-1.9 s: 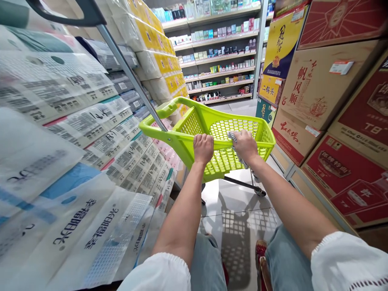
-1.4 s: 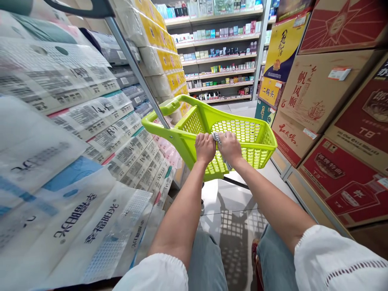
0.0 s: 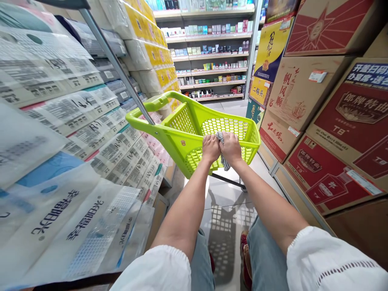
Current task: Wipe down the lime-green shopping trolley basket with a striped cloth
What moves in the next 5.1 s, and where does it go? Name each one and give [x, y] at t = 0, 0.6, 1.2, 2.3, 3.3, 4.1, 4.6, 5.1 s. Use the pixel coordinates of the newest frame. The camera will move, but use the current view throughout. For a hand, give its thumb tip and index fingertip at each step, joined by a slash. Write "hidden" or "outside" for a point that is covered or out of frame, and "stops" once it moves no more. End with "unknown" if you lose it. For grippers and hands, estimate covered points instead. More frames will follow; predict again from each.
striped cloth: [221, 145] [243, 145] [256, 149] [238, 143] [237, 149] [242, 146] [242, 136] [258, 142]
left hand: [220, 141]/[220, 142] [226, 138]/[226, 141] [236, 138]/[236, 142] [230, 152]/[231, 152] [231, 153]/[233, 153] [233, 151]/[234, 152] [237, 138]/[237, 134] [239, 138]/[239, 138]
right hand: [220, 141]/[221, 133] [242, 141]/[243, 134] [257, 140]/[260, 133] [240, 151]/[237, 143] [240, 151]/[236, 148] [246, 148]/[241, 144] [242, 135]/[242, 128] [257, 135]/[256, 130]

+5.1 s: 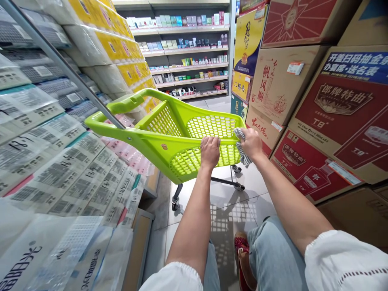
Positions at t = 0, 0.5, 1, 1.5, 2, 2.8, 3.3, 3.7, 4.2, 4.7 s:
striped cloth: [242, 144] [228, 143] [240, 149] [223, 156] [231, 155] [223, 156] [222, 143] [215, 152] [198, 159] [201, 159]
left hand: [220, 142]/[221, 141] [219, 142]/[219, 146] [218, 142]/[217, 146] [217, 146]/[218, 149] [216, 154]/[219, 154] [215, 152]/[215, 156] [208, 153]/[208, 159] [199, 154]/[202, 159] [195, 157]/[198, 160] [198, 157]/[202, 158]
right hand: [240, 136]/[239, 130] [226, 139]/[225, 135] [236, 140]/[238, 137] [220, 147]/[220, 141] [227, 146]/[226, 140] [220, 148]/[218, 142] [217, 136]/[222, 130] [219, 159]/[214, 137] [201, 160]/[195, 149] [202, 162]/[197, 150]

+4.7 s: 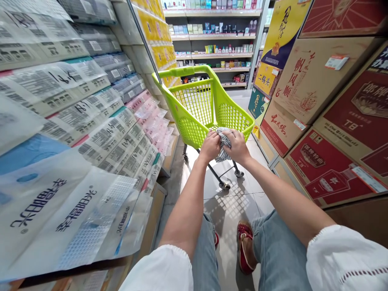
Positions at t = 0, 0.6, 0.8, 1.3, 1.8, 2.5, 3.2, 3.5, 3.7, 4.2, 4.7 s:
lime-green shopping trolley: [207, 112] [211, 110] [213, 109] [214, 110] [215, 110] [212, 110] [212, 110] [213, 111] [213, 110] [213, 110] [220, 112]
striped cloth: [224, 142] [231, 145] [229, 147] [236, 145] [237, 152] [234, 154] [234, 155] [250, 139] [247, 139] [245, 150] [239, 151]
left hand: [221, 140]/[224, 142] [225, 138]/[232, 138] [228, 138]/[233, 138] [237, 134]/[238, 136] [239, 132]/[240, 134] [239, 132]/[240, 134] [237, 131]/[238, 133] [244, 132]/[243, 135] [245, 135]/[244, 140] [241, 139]/[238, 144] [233, 140]/[231, 145]
right hand: [225, 145]/[222, 133] [230, 155]/[230, 146] [228, 152]/[228, 145] [235, 150]/[237, 141] [239, 155]/[236, 150] [235, 156]/[233, 152] [237, 158]/[234, 152] [253, 140]/[253, 132] [252, 138]/[247, 125] [245, 141]/[242, 135] [240, 144]/[235, 135]

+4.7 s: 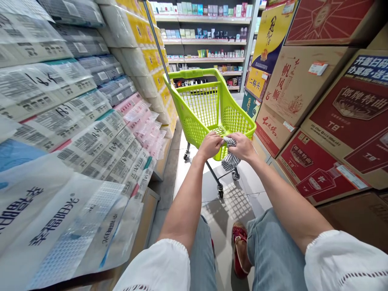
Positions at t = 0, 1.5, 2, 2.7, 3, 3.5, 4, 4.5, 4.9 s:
striped cloth: [230, 154] [235, 149] [223, 149] [223, 148] [221, 147] [225, 145] [205, 151] [206, 147] [207, 157]
left hand: [224, 142]/[222, 147] [215, 143]/[220, 144] [211, 142]/[215, 143] [204, 144]/[210, 141] [207, 144]/[212, 142] [203, 145]/[210, 140] stops
right hand: [231, 147]/[226, 137] [237, 144]/[235, 135] [226, 145]/[222, 136] [226, 145]/[222, 136] [223, 146]/[221, 136] [228, 148]/[225, 138] [203, 158]/[198, 154] [206, 154]/[201, 149] [207, 163]/[203, 160]

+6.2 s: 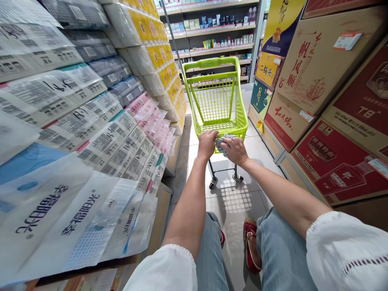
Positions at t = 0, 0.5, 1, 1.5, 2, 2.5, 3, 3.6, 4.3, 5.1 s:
lime-green shopping trolley: [215, 106] [214, 107] [211, 107] [210, 106] [210, 107] [210, 106] [210, 108] [209, 107] [208, 109] [214, 109]
striped cloth: [221, 145] [220, 142] [219, 157] [220, 145] [221, 145] [220, 150] [226, 136] [231, 130] [227, 136] [225, 145]
left hand: [216, 136]/[220, 136] [213, 136]/[216, 135] [209, 133]/[209, 138] [215, 133]/[217, 136] [214, 134]/[217, 135] [214, 133]/[217, 135] [216, 133]/[217, 136] [218, 132]/[219, 137] [213, 133]/[213, 140] [215, 136]/[218, 139]
right hand: [226, 149]/[221, 146] [223, 145]/[218, 139] [224, 159]/[216, 157] [224, 149]/[219, 145] [225, 148]/[220, 142] [225, 155]/[219, 151] [229, 140]/[225, 132] [236, 133]/[230, 124] [231, 135]/[223, 129] [227, 149]/[224, 138]

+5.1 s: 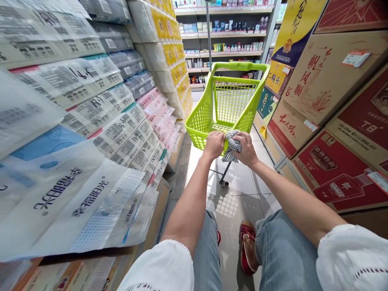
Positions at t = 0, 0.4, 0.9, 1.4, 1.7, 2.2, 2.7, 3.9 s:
lime-green shopping trolley: [226, 110] [232, 109] [230, 109] [229, 108] [229, 109] [227, 109] [230, 109] [244, 116]
striped cloth: [233, 145] [223, 152] [221, 146] [221, 153] [221, 149] [229, 134] [230, 148] [225, 137]
left hand: [224, 136]/[226, 139] [223, 135]/[223, 141] [217, 137]/[220, 140] [218, 135]/[218, 140] [218, 135]/[217, 141] [221, 135]/[220, 140] [219, 137]/[216, 144] [205, 136]/[207, 141]
right hand: [234, 149]/[233, 138] [225, 154]/[222, 149] [224, 147]/[220, 143] [224, 154]/[220, 150] [223, 149]/[219, 145] [232, 136]/[228, 127] [225, 137]/[222, 135] [228, 135]/[228, 125]

